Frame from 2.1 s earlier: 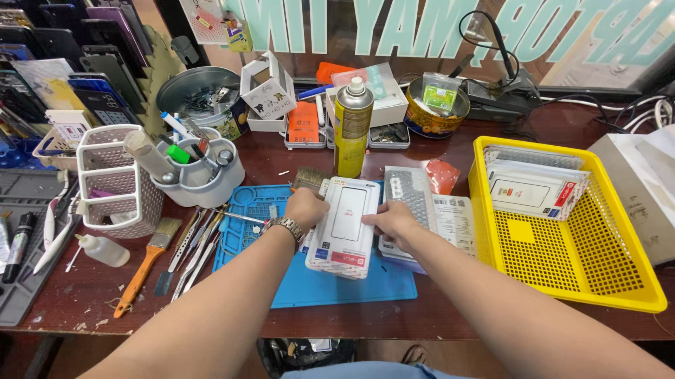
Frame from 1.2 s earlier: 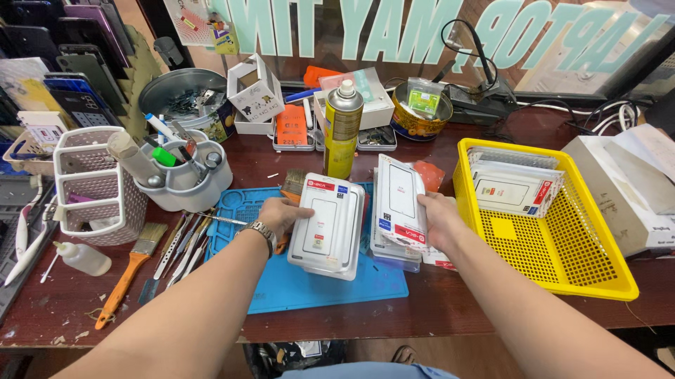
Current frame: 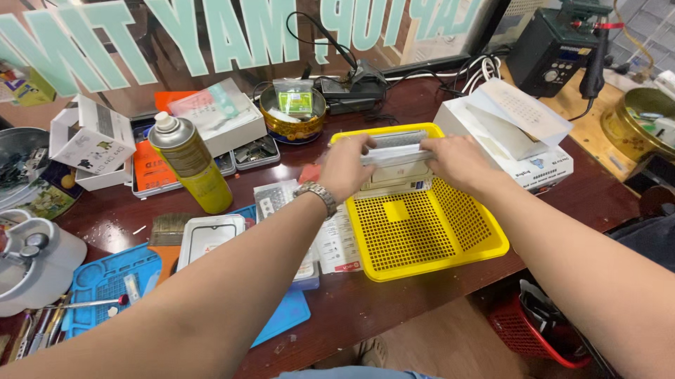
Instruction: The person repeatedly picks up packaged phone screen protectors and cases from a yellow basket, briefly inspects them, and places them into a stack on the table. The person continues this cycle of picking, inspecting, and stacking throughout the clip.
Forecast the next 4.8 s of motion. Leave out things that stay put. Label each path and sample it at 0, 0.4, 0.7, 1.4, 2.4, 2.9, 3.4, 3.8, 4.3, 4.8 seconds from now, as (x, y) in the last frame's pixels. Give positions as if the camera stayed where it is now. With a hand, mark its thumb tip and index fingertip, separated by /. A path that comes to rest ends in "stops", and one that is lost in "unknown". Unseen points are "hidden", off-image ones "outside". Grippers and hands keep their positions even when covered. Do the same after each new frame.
bunch of screen glass packs with black-rimmed glass: hidden hidden hidden (225, 272) (236, 244) (243, 236) (251, 220) (256, 219) (255, 214) (306, 195)
left hand: (370, 166)/(371, 147) (370, 167)/(373, 166) (365, 159)/(373, 141) (223, 197)/(219, 193) (207, 231)/(210, 219) (208, 222)/(218, 216) (212, 216)/(217, 212) (212, 217)/(217, 210) (198, 212)/(204, 206) (291, 172)/(294, 159)
right hand: (428, 163)/(420, 147) (419, 178)/(412, 157) (414, 173)/(400, 134) (278, 204)/(279, 199) (247, 228)/(254, 221) (273, 215)/(280, 205) (279, 195)/(279, 185) (284, 197)/(284, 191) (296, 188)/(293, 181) (311, 184)/(313, 169)

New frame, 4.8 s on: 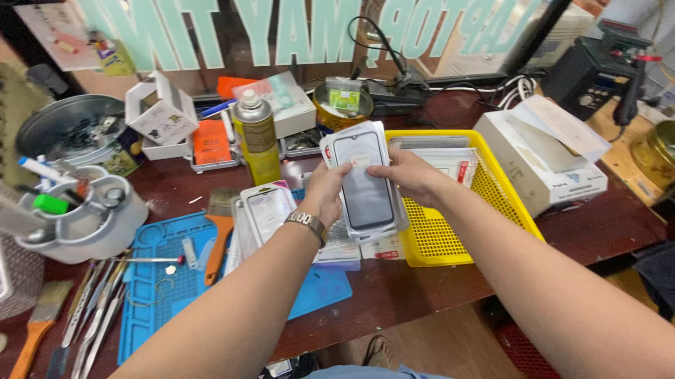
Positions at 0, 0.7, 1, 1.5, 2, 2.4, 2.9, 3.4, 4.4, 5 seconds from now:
bunch of screen glass packs with black-rimmed glass: (365, 183) (445, 175) (447, 181) (438, 172) (437, 171) (437, 171) (437, 171) hidden hidden hidden
clear screen glass packs with pink trim: (270, 211) (270, 211) (270, 211) (270, 211) (289, 234) (279, 235) (305, 199) (387, 152) (433, 183) (438, 179)
bunch of packs with red-sleeved white phone front: hidden hidden hidden hidden hidden hidden (272, 226) (272, 226) (272, 226) (279, 246)
left hand: (350, 163)/(350, 153) (429, 183)/(427, 168) (416, 179)/(420, 168) (424, 174)/(430, 147) (290, 187)/(282, 185) (244, 236)/(239, 232) (260, 212)/(260, 204) (373, 150)/(367, 142) (424, 169)/(427, 147) (255, 225)/(246, 231)
right hand: (371, 174)/(369, 162) (456, 178)/(446, 169) (461, 187)/(456, 191) (442, 178)/(436, 180) (344, 168)/(335, 167) (292, 228)/(302, 210) (334, 188)/(324, 192) (397, 161)/(387, 147) (447, 173)/(439, 140) (302, 221)/(296, 225)

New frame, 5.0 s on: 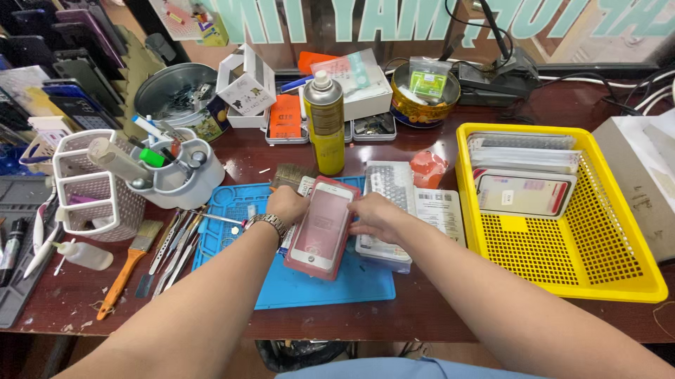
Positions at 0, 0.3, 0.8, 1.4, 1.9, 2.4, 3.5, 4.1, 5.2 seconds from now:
bunch of packs with red-sleeved white phone front: (323, 226) (317, 224) (322, 197) (384, 186) (406, 177) (437, 173) (526, 198) (528, 200) (522, 189)
white OCA glass pack with red print: hidden hidden hidden (308, 204) (308, 204) (308, 204) (308, 204) (308, 204) (320, 219)
left hand: (304, 201)/(296, 205) (308, 208)/(308, 210) (300, 178)/(319, 180) (355, 159)/(369, 164) (392, 162)/(389, 159) (402, 153)/(407, 152) (523, 160)/(518, 147) (499, 193)/(510, 170) (320, 201)/(298, 184)
right hand: (347, 207)/(343, 209) (331, 210)/(331, 214) (336, 183)/(345, 168) (405, 177)/(400, 175) (446, 172)/(438, 167) (487, 165)/(473, 158) (539, 204)/(523, 189) (518, 206)/(502, 204) (368, 183)/(358, 184)

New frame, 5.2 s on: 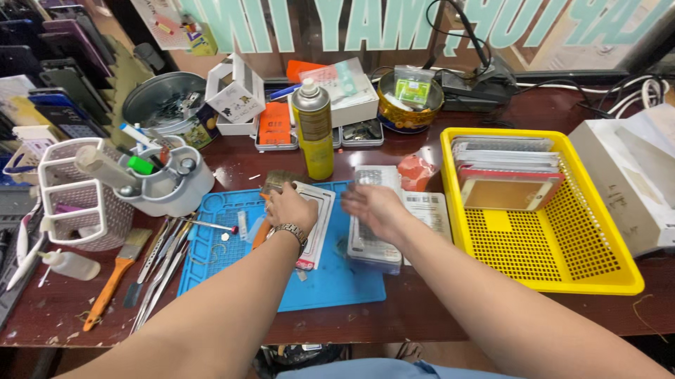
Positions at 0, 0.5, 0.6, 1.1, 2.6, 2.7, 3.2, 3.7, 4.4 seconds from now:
white OCA glass pack with red print: (312, 223) (315, 223) (319, 212) (463, 174) (503, 193) stops
bubble-wrapped phone back cover: (376, 213) (376, 213) (376, 213) (376, 213) (345, 195) (328, 207) (314, 229) hidden hidden
white paper sleeve with handwriting: hidden hidden hidden hidden (383, 201) (382, 200) (364, 184) (309, 218) (314, 203)
white OCA glass pack with red and blue label: hidden hidden hidden hidden hidden hidden (369, 238) (376, 212) (394, 213)
left hand: (311, 204)/(289, 188) (311, 208)/(305, 203) (316, 196)/(317, 195) (428, 149)/(424, 137) (365, 211)/(327, 165) (347, 219)/(313, 174) (350, 182)/(341, 177) (334, 203)/(334, 193) (359, 207)/(362, 206)
right hand: (358, 186)/(348, 187) (319, 217)/(313, 221) (329, 210)/(333, 204) (485, 180)/(477, 162) (402, 215)/(410, 204) (401, 219)/(412, 209) (380, 209)/(378, 204) (382, 233)/(408, 219) (403, 223)/(399, 218)

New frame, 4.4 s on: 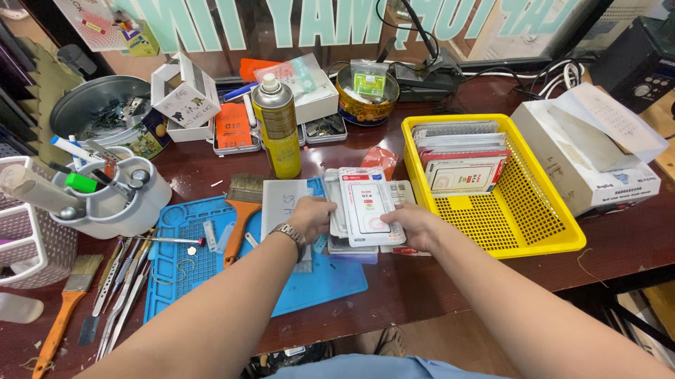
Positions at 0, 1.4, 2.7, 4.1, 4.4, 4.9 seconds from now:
white OCA glass pack with red and blue label: (370, 206) (471, 182) (474, 178) (474, 178) hidden hidden
white screen protector pack with printed back: (406, 211) (406, 211) (395, 215) (392, 185) (409, 167) (469, 182)
left hand: (336, 205)/(338, 204) (441, 181)/(441, 174) (378, 201)/(373, 181) (373, 131)/(371, 139) (391, 128)/(395, 128) (442, 140)/(446, 143)
right hand: (381, 215)/(376, 211) (502, 179)/(491, 172) (398, 230)/(400, 234) (402, 186)/(399, 178) (432, 152)/(419, 151) (502, 171)/(495, 165)

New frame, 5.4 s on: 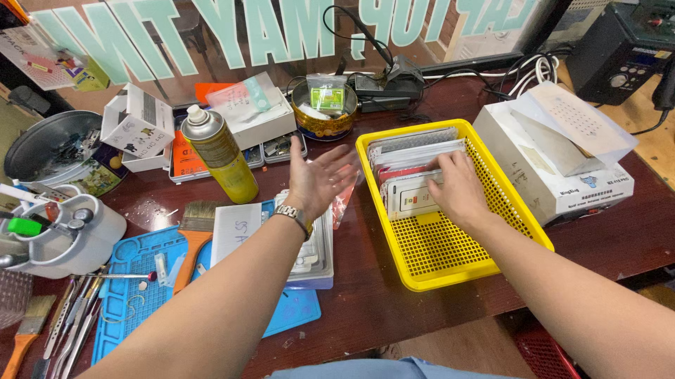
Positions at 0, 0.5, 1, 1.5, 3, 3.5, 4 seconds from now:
clear pack with white phone front glass: (310, 247) (291, 230) (306, 189) (309, 226) (345, 225) (344, 254) hidden
white phone back cover: hidden hidden (310, 239) hidden (281, 212) (306, 211) (351, 223)
stack of bagged phone back covers: (312, 276) (312, 276) (312, 276) (292, 238) (263, 225) (289, 226) (272, 213)
left hand: (293, 141)/(344, 150) (280, 205)/(283, 213) (269, 206)/(274, 210) (284, 216)/(283, 221) (266, 208)/(247, 204) (289, 208)/(277, 199) (261, 204)/(281, 205)
right hand: (429, 182)/(433, 169) (316, 230)/(326, 221) (334, 193)/(335, 188) (328, 229)/(340, 219) (356, 226)/(360, 217) (327, 205)/(324, 205) (367, 218)/(368, 212)

